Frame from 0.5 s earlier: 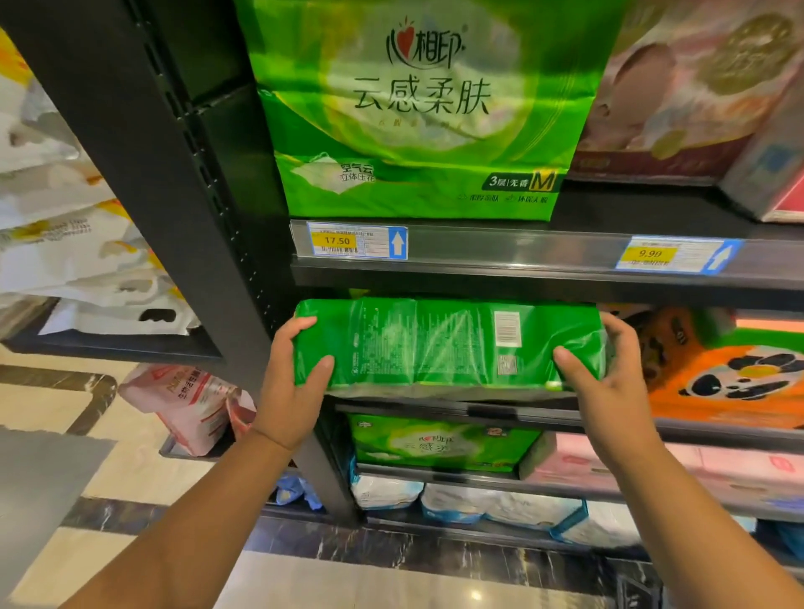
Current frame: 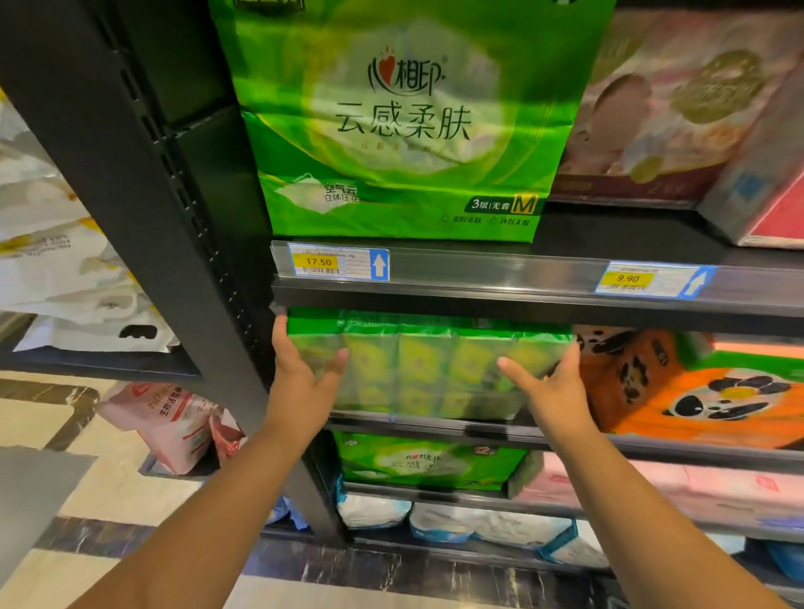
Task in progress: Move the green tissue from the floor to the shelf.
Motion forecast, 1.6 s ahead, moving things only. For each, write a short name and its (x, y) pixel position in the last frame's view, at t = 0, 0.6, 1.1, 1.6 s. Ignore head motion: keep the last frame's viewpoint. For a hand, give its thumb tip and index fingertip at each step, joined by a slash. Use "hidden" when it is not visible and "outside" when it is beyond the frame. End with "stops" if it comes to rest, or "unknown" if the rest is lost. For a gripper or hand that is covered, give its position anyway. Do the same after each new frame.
green multipack of tissues: (427, 364) (427, 359) (425, 352) (417, 350)
left hand: (344, 350)/(281, 309) (372, 369)/(308, 314) (366, 357)/(314, 310) (374, 391)/(368, 357)
right hand: (497, 357)/(539, 337) (477, 357)/(520, 351) (484, 363)/(526, 359) (461, 397)/(476, 366)

